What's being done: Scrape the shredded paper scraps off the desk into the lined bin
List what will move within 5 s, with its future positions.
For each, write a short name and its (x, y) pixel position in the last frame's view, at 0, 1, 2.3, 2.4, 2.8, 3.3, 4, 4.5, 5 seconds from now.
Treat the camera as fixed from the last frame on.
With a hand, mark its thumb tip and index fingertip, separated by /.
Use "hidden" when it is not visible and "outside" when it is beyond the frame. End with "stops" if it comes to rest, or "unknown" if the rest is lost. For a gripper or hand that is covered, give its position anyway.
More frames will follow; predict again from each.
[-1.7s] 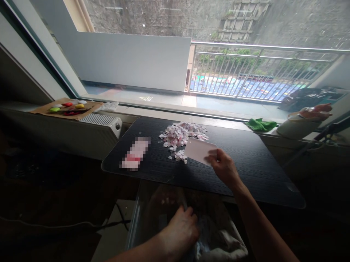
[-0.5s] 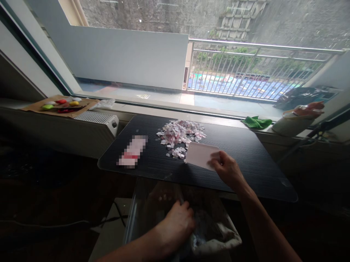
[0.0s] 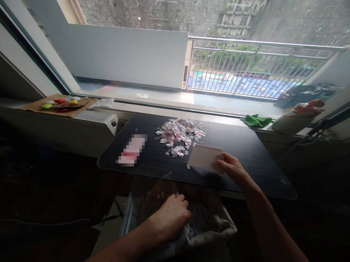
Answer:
pale pink plastic scraper: (206, 158) (204, 164) (202, 171) (204, 166) (204, 147) (201, 153) (198, 154) (203, 157) (213, 160)
bag-lined bin: (209, 216) (215, 222) (201, 212) (202, 211) (216, 226) (215, 225) (214, 223) stops
left hand: (185, 218)/(183, 222) (192, 223)/(189, 226) (170, 211)/(172, 216) (171, 212)/(173, 216) (188, 223)/(185, 227) stops
right hand: (215, 160)/(213, 158) (213, 166)/(211, 165) (210, 170)/(207, 168) (214, 167)/(211, 165) (213, 153)/(211, 149) (210, 155)/(207, 151) (207, 157)/(204, 152) (212, 160)/(209, 156) (221, 163)/(219, 159)

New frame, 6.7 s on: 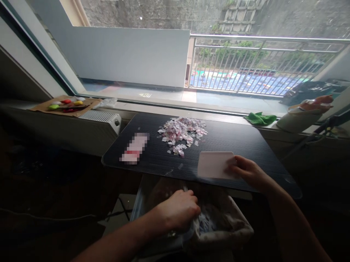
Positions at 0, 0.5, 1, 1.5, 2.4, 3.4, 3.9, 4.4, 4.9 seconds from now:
pale pink plastic scraper: (216, 165) (202, 159) (198, 163) (195, 167) (202, 163) (200, 149) (204, 151) (204, 152) (203, 155)
bag-lined bin: (221, 217) (226, 216) (228, 222) (228, 223) (229, 227) (218, 224) (216, 219) stops
clear plastic tub: (161, 209) (174, 208) (173, 209) (172, 210) (175, 210) (163, 212) (161, 207) stops
left hand: (191, 218)/(190, 219) (200, 224)/(201, 228) (201, 224)/(199, 229) (201, 223)/(199, 228) (198, 223)/(197, 226) (191, 225)/(190, 227) (189, 221)/(189, 224) stops
right hand: (227, 168)/(226, 166) (210, 162)/(210, 161) (207, 166)/(207, 165) (204, 170)/(204, 169) (213, 168)/(211, 167) (208, 154)/(207, 152) (213, 154)/(211, 152) (213, 157)/(213, 155) (212, 158)/(210, 155)

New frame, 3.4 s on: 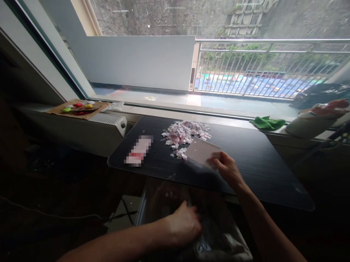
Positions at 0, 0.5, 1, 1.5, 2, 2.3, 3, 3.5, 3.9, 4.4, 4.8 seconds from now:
pale pink plastic scraper: (203, 154) (207, 156) (207, 157) (206, 160) (201, 161) (200, 161) (199, 161) (195, 163) (205, 162) (207, 163) (209, 166)
bag-lined bin: (221, 233) (219, 228) (219, 227) (219, 228) (219, 228) (219, 229) (219, 228) (220, 228) (226, 226) (229, 223) (230, 234)
clear plastic tub: (164, 217) (163, 212) (162, 213) (161, 212) (162, 213) (162, 214) (163, 215) (163, 216) (173, 214) (179, 213) (176, 217)
left hand: (193, 233)/(191, 234) (190, 228)/(190, 231) (190, 229)/(191, 231) (191, 230)/(190, 233) (192, 230)/(191, 233) (191, 231)/(192, 233) (193, 232)/(192, 234) (193, 231)/(192, 234) (199, 231)/(197, 234) (203, 233)/(200, 239) (202, 235)/(199, 238)
right hand: (211, 159)/(210, 157) (216, 159)/(214, 157) (217, 162)/(216, 160) (215, 163)/(213, 160) (210, 163)/(208, 160) (208, 163)/(206, 160) (207, 165)/(205, 163) (206, 167)/(203, 165) (213, 165)/(213, 162) (216, 167)/(215, 165) (219, 170)/(218, 168)

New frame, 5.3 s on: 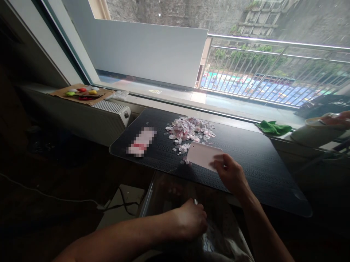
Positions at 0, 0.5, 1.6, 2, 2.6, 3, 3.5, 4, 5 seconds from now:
pale pink plastic scraper: (205, 157) (212, 161) (201, 161) (197, 161) (199, 172) (197, 170) (211, 157) (228, 174) (221, 161)
right hand: (214, 162)/(212, 159) (222, 167)/(222, 165) (210, 167)/(211, 168) (208, 166)/(208, 167) (210, 177)/(209, 178) (207, 175)/(208, 176) (220, 164)/(221, 161) (237, 180)/(237, 179) (234, 170)/(233, 169)

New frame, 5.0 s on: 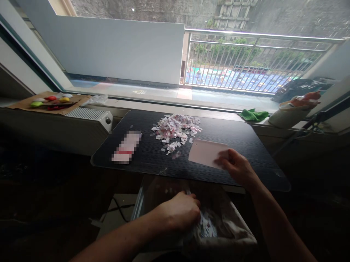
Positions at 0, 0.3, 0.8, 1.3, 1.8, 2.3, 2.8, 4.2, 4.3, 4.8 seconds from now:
pale pink plastic scraper: (208, 154) (190, 150) (194, 149) (192, 155) (187, 158) (190, 160) (192, 159) (182, 165) (184, 162) (180, 162)
left hand: (187, 219)/(186, 223) (191, 222)/(189, 223) (190, 222)/(187, 224) (191, 222)/(189, 224) (193, 223)/(191, 224) (194, 222)/(191, 224) (192, 223)/(190, 225) (196, 218)/(196, 220) (194, 219)/(194, 221) (192, 219)/(192, 222)
right hand: (220, 160)/(219, 159) (201, 154)/(201, 154) (203, 152)/(204, 153) (202, 159)/(201, 159) (197, 161)/(198, 162) (198, 164)/(198, 163) (200, 163)/(200, 162) (192, 167)/(193, 166) (193, 165)/(193, 164) (190, 165)/(191, 166)

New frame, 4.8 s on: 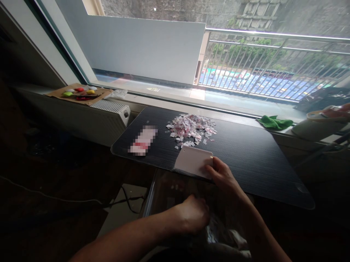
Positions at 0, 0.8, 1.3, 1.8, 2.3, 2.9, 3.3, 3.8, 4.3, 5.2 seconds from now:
pale pink plastic scraper: (194, 162) (192, 176) (200, 147) (205, 149) (202, 150) (208, 152) (200, 149) (197, 150) (200, 152) (210, 155)
left hand: (201, 221)/(200, 224) (200, 223)/(196, 227) stops
right hand: (204, 166)/(205, 167) (208, 178)/(202, 176) (209, 154)/(206, 151) (212, 154)/(208, 151) (211, 155)/(209, 153) (215, 157)/(214, 156) (208, 156)/(206, 155) (210, 155)/(207, 155) (211, 159)/(208, 158) (219, 161)/(218, 162)

